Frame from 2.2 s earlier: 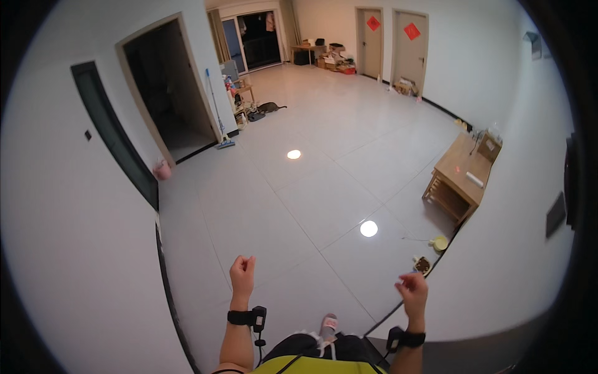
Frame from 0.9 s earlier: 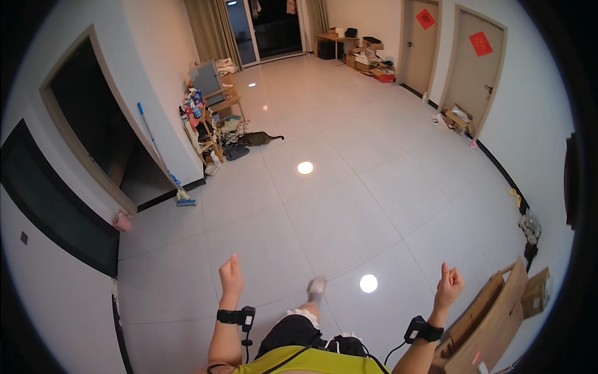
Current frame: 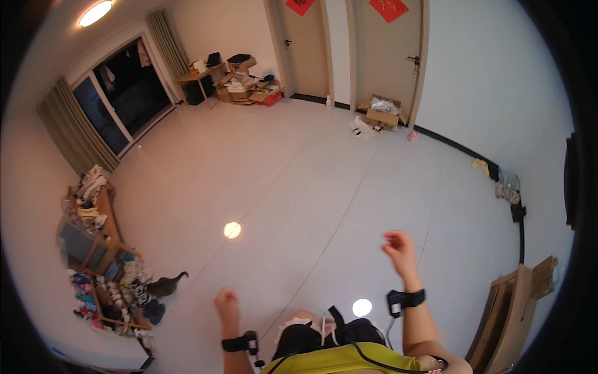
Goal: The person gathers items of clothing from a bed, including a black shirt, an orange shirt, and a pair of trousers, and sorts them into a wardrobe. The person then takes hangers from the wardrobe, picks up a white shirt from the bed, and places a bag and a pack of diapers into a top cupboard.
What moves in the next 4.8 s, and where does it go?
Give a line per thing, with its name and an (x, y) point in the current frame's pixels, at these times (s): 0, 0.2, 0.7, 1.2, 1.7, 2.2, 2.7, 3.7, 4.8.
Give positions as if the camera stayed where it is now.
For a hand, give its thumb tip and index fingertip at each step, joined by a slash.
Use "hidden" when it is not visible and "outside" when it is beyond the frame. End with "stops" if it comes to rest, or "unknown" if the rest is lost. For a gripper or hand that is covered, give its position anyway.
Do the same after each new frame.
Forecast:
beige room door with black handle: (306, 47) (306, 47) (306, 47) (306, 47) (306, 47) (311, 33) (315, 37) (328, 27) (300, 17)
left hand: (229, 297)/(232, 300) (207, 248)/(208, 246) (252, 96)/(253, 95) (236, 83)/(237, 82) (259, 46)/(260, 47) (256, 45)/(253, 46) (275, 33)/(274, 33) (290, 26)/(290, 26) (302, 26)/(304, 27)
right hand: (383, 246)/(385, 236) (324, 163)/(324, 162) (350, 94)/(350, 102) (297, 52)/(302, 54) (305, 51)/(305, 47) (279, 36)/(279, 32) (282, 41)/(283, 36) (306, 29)/(307, 28) (292, 25)/(295, 24)

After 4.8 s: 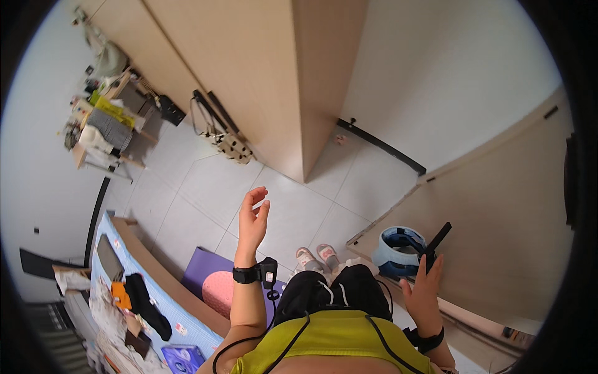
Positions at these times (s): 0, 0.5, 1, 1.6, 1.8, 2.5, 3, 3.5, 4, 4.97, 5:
beige room door with black handle: (500, 224) (490, 245) (454, 229) hidden hidden hidden (148, 348) stops
black shorts with white drawstring: (147, 305) (147, 305) (147, 305) (147, 305) (147, 305) (147, 305) (147, 305) (126, 293) (92, 267) (87, 272) (89, 272)
left hand: (268, 202)/(265, 190) (272, 205)/(269, 194) (242, 216)/(238, 206) (141, 210)/(138, 205) (117, 231)/(113, 228) (108, 276)/(110, 277) (109, 273)/(112, 275) (117, 296)/(124, 302) (93, 281)/(101, 282) (84, 298)/(84, 295) (85, 298)/(85, 296)
right hand: (407, 283)/(425, 258) (455, 285)/(462, 274) (446, 261)/(451, 249) (363, 183)/(365, 177) (274, 150)/(276, 147) (103, 187)/(103, 186) (106, 249)/(108, 256) (103, 278)/(103, 278) (65, 276)/(65, 278) (68, 251)/(67, 254) (69, 252)/(68, 255)

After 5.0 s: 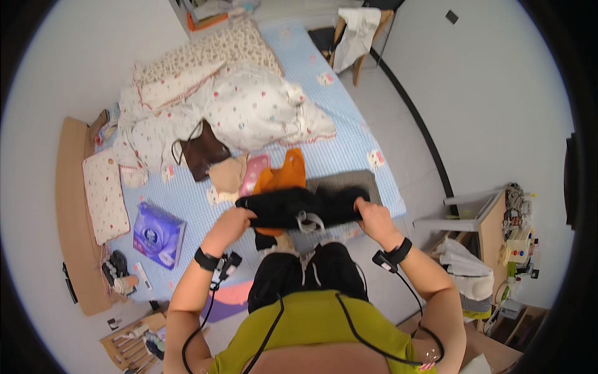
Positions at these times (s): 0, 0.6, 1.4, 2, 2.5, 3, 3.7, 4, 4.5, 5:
black shorts with white drawstring: (301, 206) (295, 248) (297, 205) (371, 174) (353, 182) (333, 180) stops
orange shirt: (283, 176) (283, 176) (283, 176) (283, 176) (283, 176) (276, 188) (334, 219) (362, 214) (369, 157) (344, 210)
left hand: (244, 216)/(252, 213) (246, 285)/(261, 279) (266, 228)/(273, 216) (310, 197)/(317, 182) (239, 237)/(242, 233) (251, 243)/(253, 239) (300, 201)/(291, 197) (308, 195)/(313, 180) (311, 144)/(311, 140) (306, 241)/(309, 236)
right hand: (359, 216)/(359, 202) (364, 261)/(369, 256) (323, 206)/(325, 201) (399, 167)/(402, 158) (327, 221)/(323, 194) (281, 153)/(285, 152) (346, 219)/(332, 202) (408, 221)/(404, 204) (440, 175)/(441, 165) (389, 242)/(389, 238)

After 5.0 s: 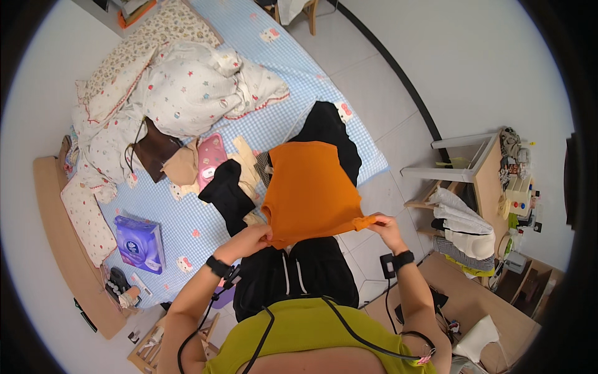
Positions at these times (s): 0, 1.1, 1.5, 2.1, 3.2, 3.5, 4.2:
orange shirt: (311, 192) (311, 173) (334, 155) (323, 154) stops
small black top: (227, 194) (227, 194) (227, 194) (226, 192) (251, 225) (274, 214) (306, 185)
left hand: (267, 242)/(269, 236) (291, 181)/(285, 174) (332, 185)/(337, 173) (210, 200)/(206, 197) (197, 267)/(196, 266) (204, 237)/(204, 232) (259, 180)/(249, 176)
right hand: (368, 226)/(366, 221) (336, 183)/(334, 175) (346, 158)/(341, 154) (312, 197)/(311, 197) (306, 209)/(298, 203) (342, 214)/(353, 211) (368, 166)/(380, 167)

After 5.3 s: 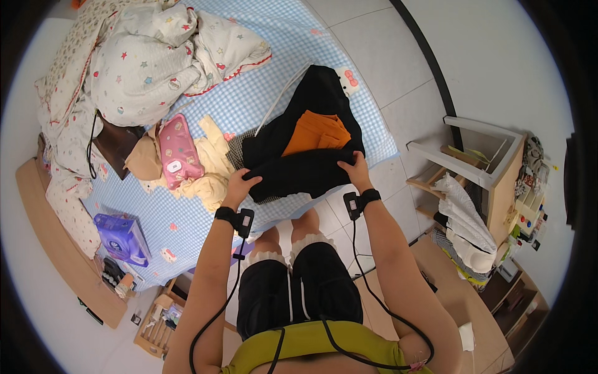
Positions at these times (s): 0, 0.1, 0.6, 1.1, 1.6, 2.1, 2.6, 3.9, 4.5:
black shorts with white drawstring: (304, 108) (304, 108) (304, 108) (304, 108) (316, 111) (325, 106) (362, 146) (291, 187) (250, 316)
orange shirt: (317, 134) (317, 134) (317, 134) (330, 127) (334, 128) (339, 127) (370, 203) (292, 223) (253, 363)
small black top: (301, 175) (303, 178) (317, 182) (319, 152) (315, 155) (318, 159) (376, 182) (284, 317) outside
folded checked trousers: (237, 150) (237, 150) (237, 150) (237, 150) (237, 150) (237, 150) (237, 150) (226, 300) (266, 363)
left hand: (260, 179)/(253, 176) (258, 183)/(252, 183) (343, 209)/(338, 180) (305, 158)/(288, 138) (268, 169)/(248, 156) (286, 177)/(274, 158) (337, 214)/(333, 194) (279, 335)/(259, 316) (278, 367)/(277, 366)
right hand: (338, 164)/(349, 152) (344, 168)/(353, 160) (355, 173)/(333, 169) (328, 157)/(333, 151) (329, 158)/(336, 150) (338, 156)/(345, 144) (379, 172)/(370, 167) (310, 230)/(299, 217) outside

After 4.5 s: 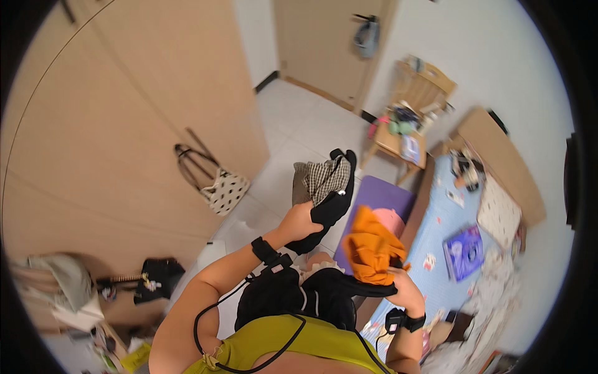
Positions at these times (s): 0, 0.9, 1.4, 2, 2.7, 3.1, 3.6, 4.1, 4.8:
black shorts with white drawstring: (332, 206) (244, 135) (282, 143) (279, 175) (263, 137) (278, 107) (246, 106) (214, 109) (210, 80)
orange shirt: (374, 248) (274, 149) (308, 147) (304, 185) (286, 149) (296, 120) (265, 116) (238, 117) (238, 97)
small black top: (350, 283) (291, 155) (323, 162) (320, 192) (302, 164) (307, 140) (281, 136) (258, 136) (244, 114)
folded checked trousers: (320, 182) (269, 123) (311, 128) (301, 160) (291, 125) (306, 100) (272, 93) (242, 92) (245, 73)
light wood wardrobe door: (192, 75) (187, 63) (189, 66) (204, 43) outside stops
light wood wardrobe door: (103, 150) (103, 150) (103, 150) (103, 150) (83, 156) (85, 160) (87, 248) (83, 267) (83, 267)
bunch of hangers with pale shirts: hidden hidden hidden hidden hidden (110, 106) (110, 106) (110, 106) (105, 118)
left hand: (319, 226)/(314, 213) (191, 126)/(188, 132) (198, 127)/(197, 136) (240, 140)/(235, 138) (163, 114)/(158, 109) (176, 131)/(168, 125) (199, 196)/(192, 198) (164, 211)/(149, 219) (89, 106)/(80, 110)
right hand: (382, 290)/(373, 274) (291, 144)/(280, 133) (322, 151)/(319, 140) (317, 178)/(308, 164) (307, 155)/(302, 113) (309, 127)/(315, 109) (279, 122)/(281, 105) (254, 122)/(254, 103) (249, 102)/(250, 89)

